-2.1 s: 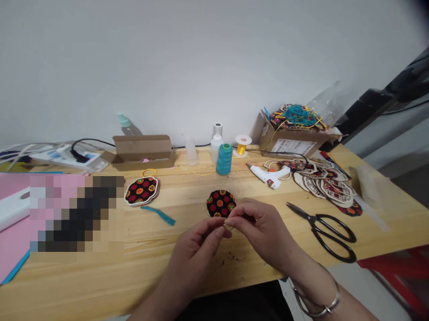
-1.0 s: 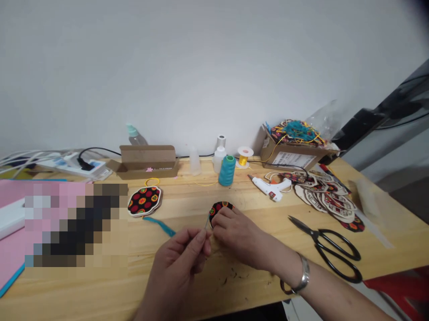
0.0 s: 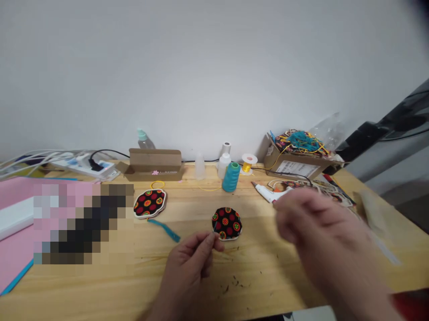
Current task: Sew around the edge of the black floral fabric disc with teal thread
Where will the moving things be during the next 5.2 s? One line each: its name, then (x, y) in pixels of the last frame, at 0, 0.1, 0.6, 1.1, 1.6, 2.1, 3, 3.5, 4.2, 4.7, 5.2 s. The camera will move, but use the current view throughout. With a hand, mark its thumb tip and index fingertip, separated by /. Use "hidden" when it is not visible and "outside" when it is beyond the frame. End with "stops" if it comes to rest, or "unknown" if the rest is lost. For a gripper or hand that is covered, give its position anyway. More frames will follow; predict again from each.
needle with teal thread: (216, 230) (220, 232) (227, 240) (227, 239) (228, 241) (233, 238) (247, 250) (248, 236) (231, 267) (225, 271) (225, 266)
left hand: (216, 234)/(221, 246) (217, 234)/(224, 241) (225, 238)/(231, 238) (227, 240)/(233, 236) (229, 240)/(233, 237) (228, 240)/(232, 237) (236, 255)/(245, 254) (235, 259)/(240, 283) (234, 245)/(239, 260) (231, 239)/(235, 243) (231, 242)/(233, 245)

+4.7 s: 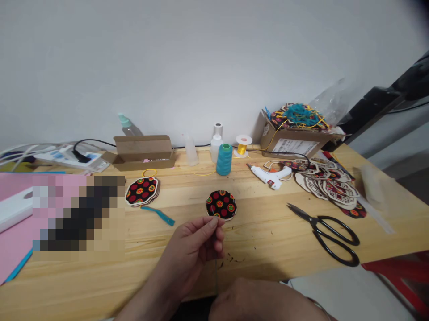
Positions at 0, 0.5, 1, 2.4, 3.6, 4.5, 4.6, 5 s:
black scissors: (323, 229) (323, 229) (323, 229) (323, 229) (323, 229) (319, 227) (318, 226) (273, 245)
needle with teal thread: (217, 250) (214, 246) (217, 227) (214, 205) (224, 230) (217, 228) stops
left hand: (220, 220)/(225, 223) (219, 223)/(223, 225) (223, 229)/(223, 246) (210, 219)/(213, 225) (220, 230)/(224, 237) (218, 225)/(222, 231) stops
right hand: outside (228, 264)/(228, 279) (216, 224)/(214, 223) (227, 128)/(225, 132) unknown

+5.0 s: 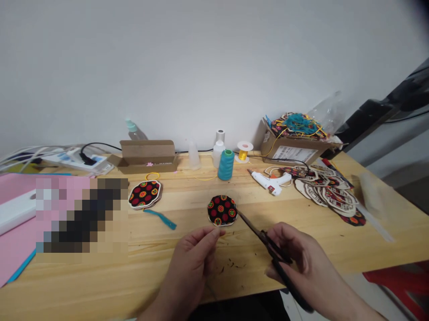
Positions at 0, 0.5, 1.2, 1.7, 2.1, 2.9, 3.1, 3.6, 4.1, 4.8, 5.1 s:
black scissors: (273, 249) (265, 266) (260, 259) (259, 257) (258, 255) (305, 240) (315, 231) stops
needle with teal thread: (220, 232) (219, 230) (221, 232) (220, 232) (220, 233) (210, 240) (213, 239) (224, 236) (227, 233) (220, 236) (218, 235)
left hand: (220, 229)/(224, 233) (218, 228)/(222, 230) (223, 235)/(229, 233) (225, 235)/(231, 234) (226, 235)/(231, 237) (200, 218)/(218, 223) (196, 217)/(220, 222) (203, 222)/(226, 219) (226, 237)/(233, 227) (221, 233)/(225, 241) (221, 231)/(224, 236)
right hand: (266, 265)/(273, 256) (261, 293)/(270, 284) (251, 279)/(267, 274) (249, 275)/(268, 276) (249, 272)/(267, 275) (308, 247)/(312, 247) (319, 239)/(321, 241) (235, 235)/(232, 229) (231, 229)/(232, 238) (251, 241)/(249, 246) (252, 249)/(252, 253)

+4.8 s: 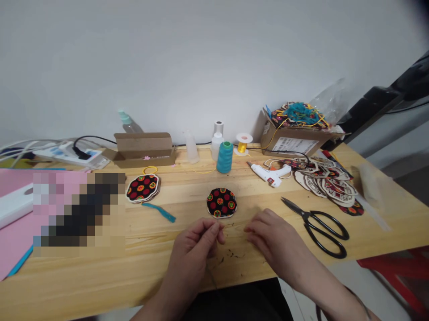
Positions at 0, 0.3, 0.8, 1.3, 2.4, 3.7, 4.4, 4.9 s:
needle with teal thread: (219, 228) (217, 227) (225, 227) (228, 227) (229, 226) (228, 228) (241, 230) (245, 223)
left hand: (219, 225)/(223, 233) (220, 223)/(222, 228) (224, 225)/(231, 228) (229, 229)/(231, 241) (228, 230)/(231, 242) (229, 232)/(232, 241) (227, 234)/(238, 235) (220, 231)/(225, 238)
right hand: (249, 232)/(247, 237) (251, 240)/(250, 244) (243, 240)/(238, 247) (239, 223)/(236, 230) (232, 224)/(232, 229) (228, 228)/(224, 222) (258, 220)/(260, 227) (278, 215)/(281, 220)

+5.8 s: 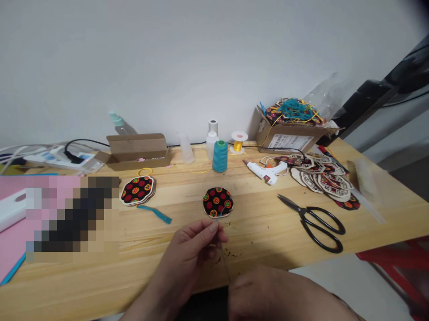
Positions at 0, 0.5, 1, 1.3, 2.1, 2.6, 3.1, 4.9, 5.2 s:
black scissors: (310, 218) (310, 218) (310, 218) (310, 218) (308, 218) (303, 223) (263, 250) (303, 224) (304, 224)
needle with teal thread: (225, 255) (226, 263) (223, 267) (219, 231) (210, 262) (210, 265) (203, 258) (209, 248) (217, 246)
left hand: (220, 224)/(223, 232) (218, 220)/(221, 225) (219, 221)/(221, 230) (222, 225)/(222, 238) (217, 221)/(220, 227) (216, 222)/(219, 225) (209, 217)/(212, 221) (191, 196)/(214, 199) (201, 201)/(219, 197)
right hand: outside outside (255, 275)/(247, 279) (221, 224)/(214, 215) (310, 215)/(308, 208) (308, 232)/(301, 220) (261, 273)/(254, 258) (311, 223)/(313, 228) (249, 217)/(241, 209)

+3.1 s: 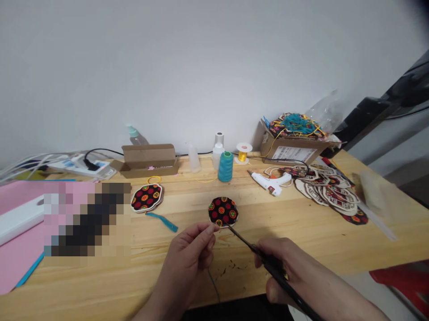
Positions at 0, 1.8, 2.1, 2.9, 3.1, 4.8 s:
black scissors: (269, 262) (310, 237) stops
needle with teal thread: (210, 267) (216, 257) (224, 256) (229, 230) (228, 227) (212, 220)
left hand: (216, 227)/(219, 231) (200, 205)/(220, 208) (209, 210)/(225, 206) (230, 230)/(238, 226) (232, 234)/(237, 236) (209, 225)/(213, 233)
right hand: (268, 286)/(261, 270) (318, 237)/(320, 241) (254, 228)/(247, 220) (234, 222)/(236, 230) (232, 224)/(234, 231) (222, 206)/(222, 211)

